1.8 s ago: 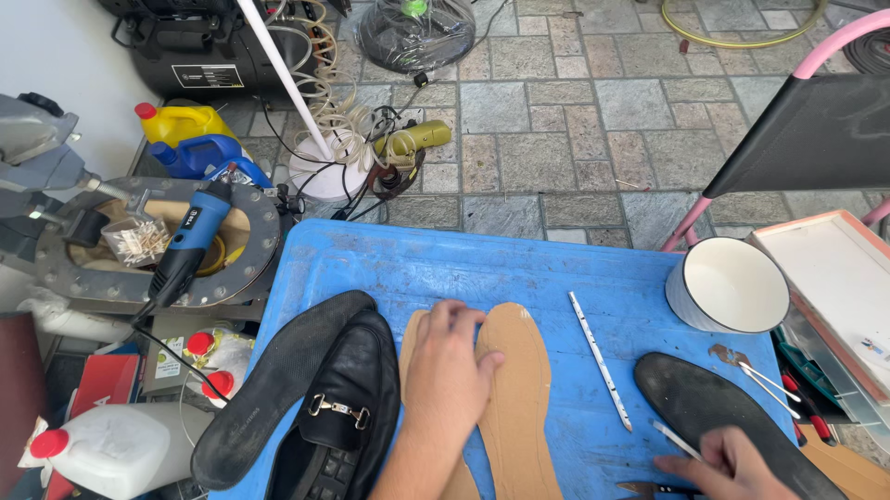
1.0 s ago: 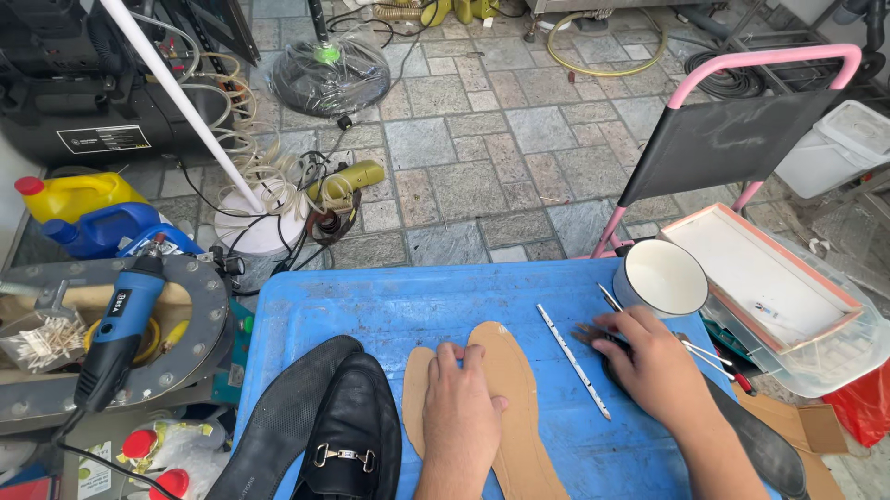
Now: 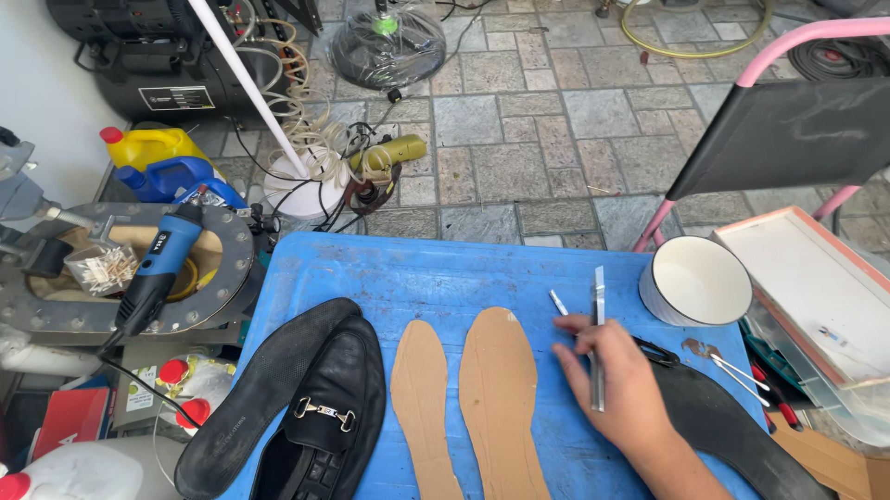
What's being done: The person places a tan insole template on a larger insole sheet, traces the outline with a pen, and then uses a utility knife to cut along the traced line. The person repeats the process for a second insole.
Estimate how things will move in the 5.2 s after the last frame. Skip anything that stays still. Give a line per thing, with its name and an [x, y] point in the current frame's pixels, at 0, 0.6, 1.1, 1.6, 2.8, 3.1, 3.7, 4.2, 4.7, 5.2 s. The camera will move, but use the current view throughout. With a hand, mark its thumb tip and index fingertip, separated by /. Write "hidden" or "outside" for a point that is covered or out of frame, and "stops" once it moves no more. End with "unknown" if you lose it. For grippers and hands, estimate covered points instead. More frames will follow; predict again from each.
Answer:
larger tan cardboard insole: [501, 410] [501, 410] [501, 410] [501, 410] [501, 430] stops
slim metal utility knife: [598, 340] hidden hidden [643, 387] [570, 346] [568, 345] [566, 352] [566, 355] [568, 361] [571, 353]
left hand: [438, 428]/[435, 416] [441, 477]/[437, 463] [450, 466]/[444, 451] [485, 409]/[476, 387] [515, 400]/[492, 325] [515, 401]/[494, 324] [517, 397]/[492, 323] [518, 393]/[489, 321] stops
right hand: [562, 350]/[590, 346] [764, 447]/[792, 454] [750, 456]/[759, 445] [644, 393]/[608, 350] [527, 342]/[525, 329] [526, 343]/[524, 331] [524, 346]/[522, 336] [526, 348]/[524, 340] stops

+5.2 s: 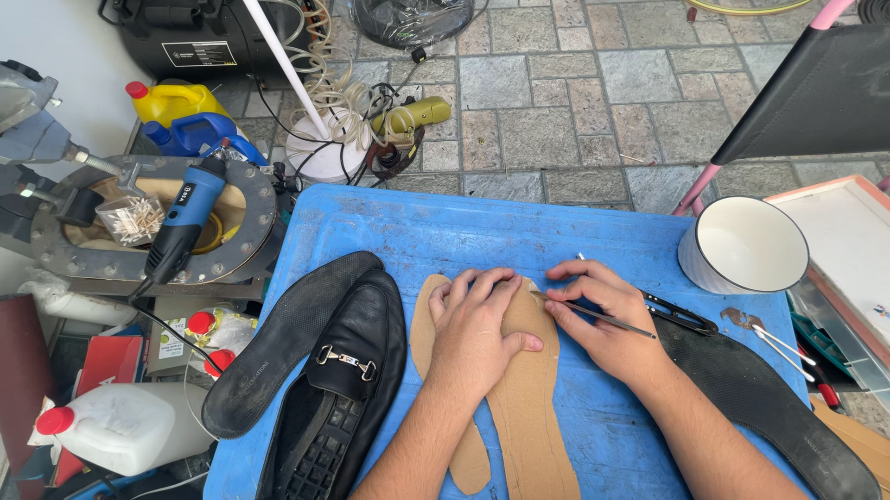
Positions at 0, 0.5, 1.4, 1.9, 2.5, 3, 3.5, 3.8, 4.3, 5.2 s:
slim metal utility knife: [595, 314] [595, 311] [589, 327] [591, 333] [588, 339] [587, 348] [584, 356] [586, 352] [594, 329] [588, 330]
white patterned pen: [581, 258] [581, 258] [581, 258] [581, 258] [581, 258] [581, 258] [574, 285] [356, 228] [369, 241] [369, 241]
left hand: [542, 351]/[514, 279] [543, 350]/[520, 278] [540, 349]/[521, 282] [539, 349]/[521, 290] [539, 343]/[523, 286] [536, 293]/[555, 273] [522, 240]/[525, 239] [301, 244]/[303, 233] [500, 456]/[472, 387] [547, 337]/[528, 276]
right hand: [547, 308]/[553, 300] [551, 302]/[552, 295] [550, 315]/[553, 305] [550, 316]/[552, 306] [552, 318]/[558, 312] [549, 326]/[553, 310] [548, 336]/[553, 319] [549, 334]/[552, 318] [558, 315]/[554, 297] [555, 308]/[558, 300]

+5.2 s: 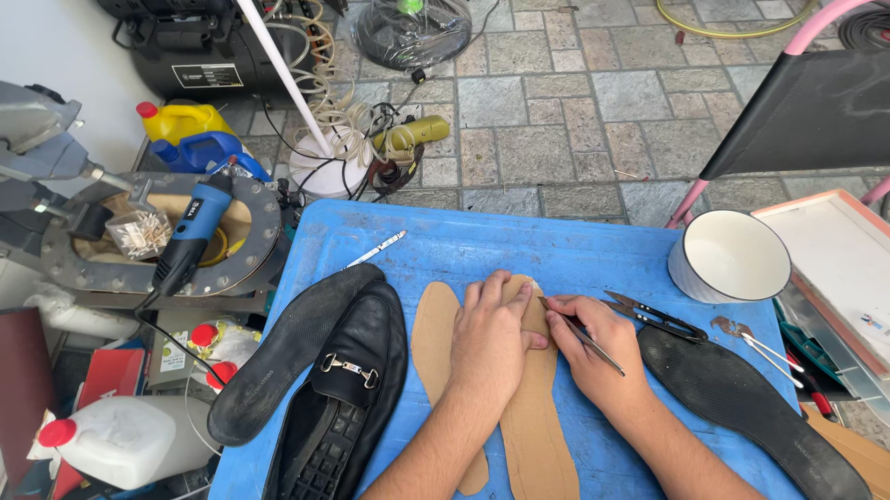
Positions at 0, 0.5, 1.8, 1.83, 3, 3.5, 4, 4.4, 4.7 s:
larger tan cardboard insole: [531, 389] [529, 388] [548, 389] [548, 389] [551, 391] [550, 390] [546, 375] [549, 365] [547, 366]
slim metal utility knife: [584, 337] [584, 341] [590, 333] [591, 333] [598, 350] [601, 354] [599, 340] [594, 330] [596, 334]
right hand: [552, 317]/[555, 309] [552, 320]/[556, 314] [553, 321]/[550, 309] [553, 321]/[551, 309] [561, 331]/[562, 324] [565, 336]/[566, 330] [564, 324]/[561, 313] [562, 313]/[559, 302] [562, 314]/[563, 305]

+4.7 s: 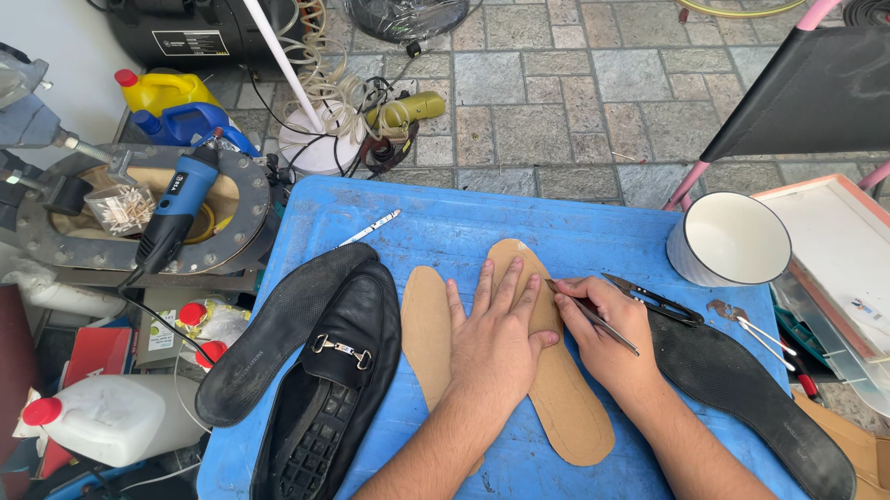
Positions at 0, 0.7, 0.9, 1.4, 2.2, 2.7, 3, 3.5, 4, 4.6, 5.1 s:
larger tan cardboard insole: [544, 350] [542, 351] [543, 349] [537, 348] [540, 348] [537, 332] stops
slim metal utility knife: [594, 318] [593, 325] [603, 316] [586, 329] [588, 346] [588, 322] [582, 329] [582, 334] [581, 343] [586, 353] [593, 365]
left hand: [555, 338]/[531, 277] [558, 333]/[528, 272] [556, 366]/[527, 284] [559, 378]/[524, 289] [565, 368]/[524, 287] [556, 369]/[523, 279] [556, 363]/[520, 281] stops
right hand: [561, 298]/[561, 289] [560, 303]/[560, 296] [564, 298]/[563, 291] [559, 302]/[560, 298] [560, 318]/[563, 311] [558, 298]/[558, 291] [555, 303]/[558, 298] [557, 308]/[558, 299] [557, 315]/[558, 307] [562, 329]/[567, 321] [565, 339]/[570, 335]

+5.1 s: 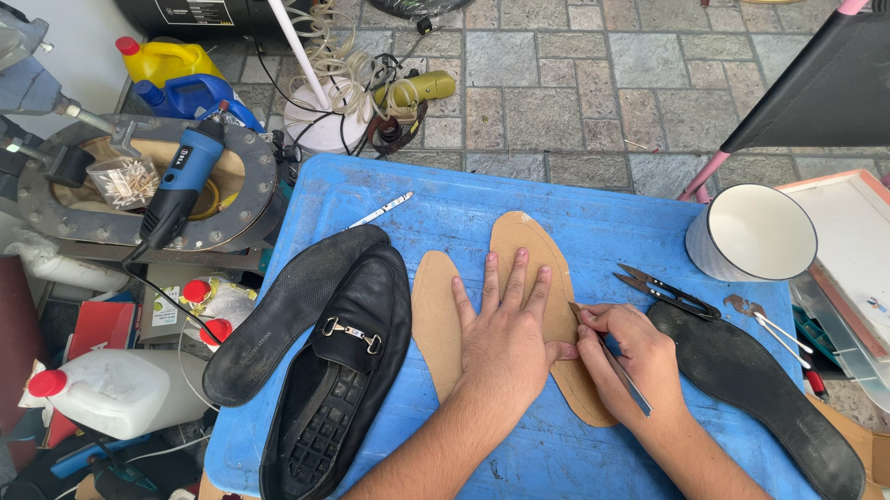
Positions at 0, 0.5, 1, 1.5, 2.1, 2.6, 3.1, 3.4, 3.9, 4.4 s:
larger tan cardboard insole: [551, 319] [551, 319] [553, 319] [553, 320] [552, 315] [532, 267] stops
slim metal utility knife: [612, 360] [620, 376] [625, 378] [628, 388] [630, 398] [605, 339] [607, 353] [606, 360] [613, 372] [622, 391]
left hand: [573, 352]/[540, 269] [577, 354]/[543, 266] [579, 355]/[544, 267] [580, 355]/[544, 265] [576, 353]/[542, 260] [559, 333]/[536, 265] [568, 334]/[536, 260] stops
right hand: [584, 331]/[589, 328] [589, 347]/[594, 343] [591, 352]/[597, 342] [595, 359]/[600, 352] [598, 367]/[604, 363] [575, 311]/[577, 302] [579, 324]/[579, 319] [577, 333]/[580, 327] [583, 345]/[587, 337] [588, 359]/[595, 353]

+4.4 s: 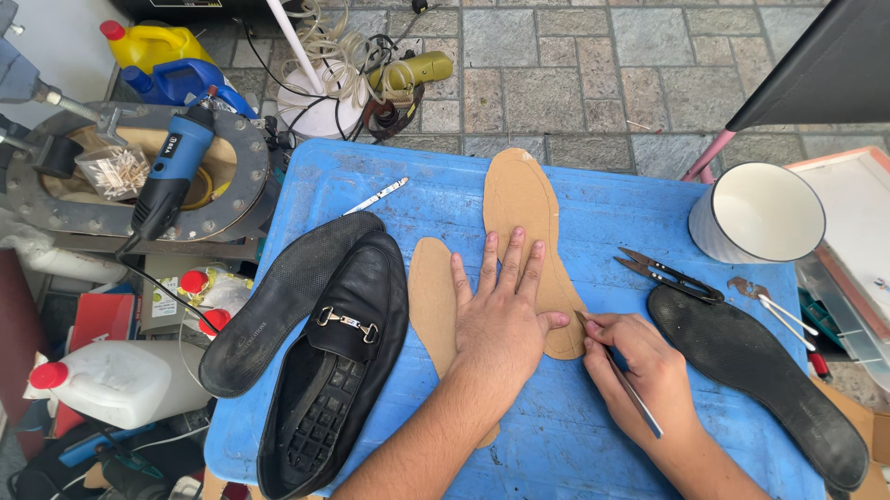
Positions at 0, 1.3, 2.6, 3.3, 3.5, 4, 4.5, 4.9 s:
larger tan cardboard insole: [531, 251] [538, 224] [541, 225] [539, 222] [540, 227] [553, 217] [533, 210] [543, 215]
slim metal utility knife: [620, 375] [655, 345] [649, 375] [688, 360] [620, 352] [659, 339] [648, 345] [652, 344]
left hand: [567, 314]/[536, 242] [591, 336]/[575, 263] [587, 318]/[576, 263] [562, 281]/[527, 238] [548, 273]/[516, 232] [550, 264]/[504, 232] [529, 248]/[540, 252] [533, 251]/[548, 256]
right hand: [587, 344]/[593, 337] [620, 316]/[624, 305] [621, 342]/[631, 336] [642, 323]/[637, 322] [579, 320]/[610, 280] [587, 309]/[627, 302] [581, 329]/[613, 320] [581, 328]/[615, 326]

